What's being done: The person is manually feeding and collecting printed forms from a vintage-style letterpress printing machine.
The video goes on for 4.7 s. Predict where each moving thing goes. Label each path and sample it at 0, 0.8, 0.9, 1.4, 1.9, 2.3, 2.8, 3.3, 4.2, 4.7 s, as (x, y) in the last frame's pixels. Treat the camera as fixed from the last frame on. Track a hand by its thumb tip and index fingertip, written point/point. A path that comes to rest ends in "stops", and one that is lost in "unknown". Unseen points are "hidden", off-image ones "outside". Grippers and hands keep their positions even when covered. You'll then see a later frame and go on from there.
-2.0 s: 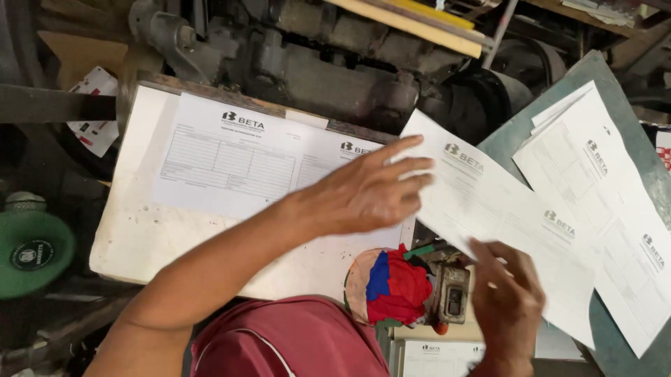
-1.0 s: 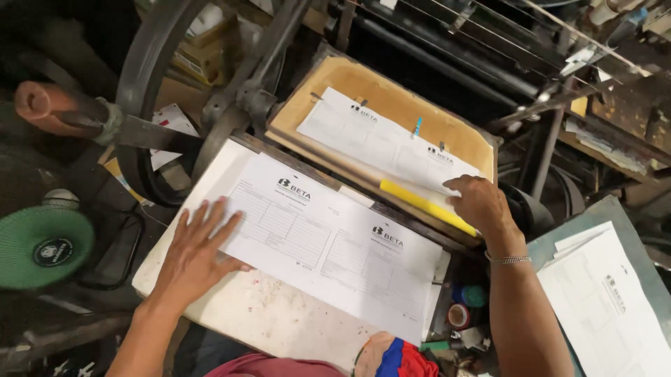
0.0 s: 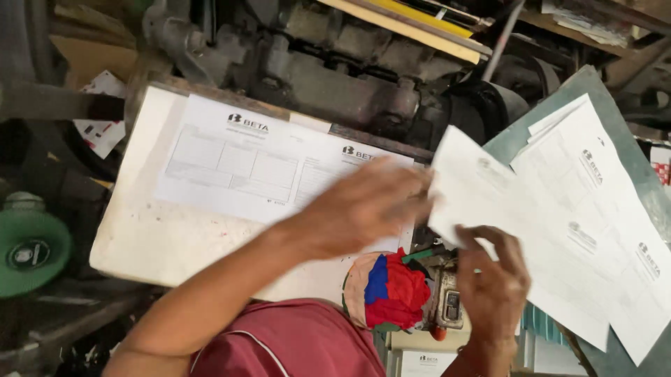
BETA printed form sheet: hidden (280, 96) (265, 128) (282, 166) (282, 166) (282, 166) (282, 166) hidden hidden hidden
BETA printed form sheet: (524, 230) (350, 31) (322, 18) (334, 20) (347, 22) (359, 23) (296, 118) (249, 145) stops
BETA printed form sheet: (608, 209) (608, 209) (608, 209) (608, 209) (568, 242) (460, 188) (350, 53) hidden hidden (319, 86)
BETA printed form sheet: hidden hidden hidden hidden (622, 183) (622, 183) (622, 183) (622, 183) (500, 192) (392, 54)
left hand: (395, 214)/(414, 185) (192, 128)/(205, 100) (176, 158)/(187, 125) (192, 202)/(165, 154) (361, 215)/(368, 171) (332, 126)/(334, 100) (198, 137)/(215, 114) (192, 198)/(159, 148) (407, 208)/(405, 204) (223, 74)/(238, 56)
right hand: (471, 239)/(464, 229) (447, 87)/(440, 82) (424, 72)/(419, 65) (499, 176)/(536, 154) (487, 247)/(485, 230) (511, 267)/(523, 253) (450, 98)/(442, 95) (444, 122)/(456, 94) (460, 237)/(456, 222) (466, 120)/(469, 117)

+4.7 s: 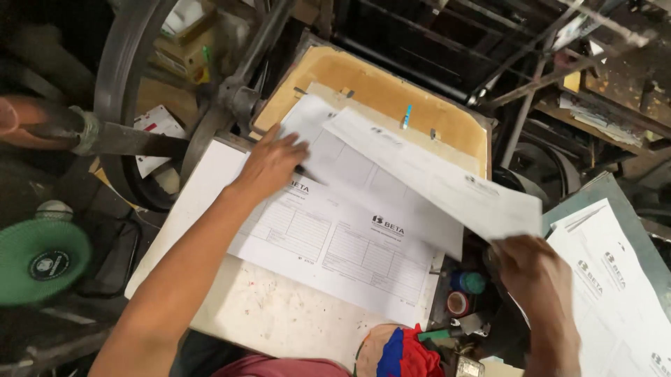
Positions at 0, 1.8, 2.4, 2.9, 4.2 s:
BETA printed form sheet: (367, 186) (320, 257) hidden hidden hidden
BETA printed form sheet: (435, 173) (393, 160) (323, 244) (330, 266) (330, 266)
BETA printed form sheet: (598, 304) (515, 295) (381, 145) hidden (356, 207)
BETA printed form sheet: hidden (490, 334) (490, 334) (490, 334) (412, 161)
left hand: (288, 163)/(304, 152) (397, 223)/(406, 200) (230, 251)/(248, 228) (239, 263)/(224, 213) (264, 197)/(288, 188)
right hand: (500, 246)/(502, 243) outside (456, 194)/(456, 187) (494, 342)/(526, 315) (492, 216)/(486, 212)

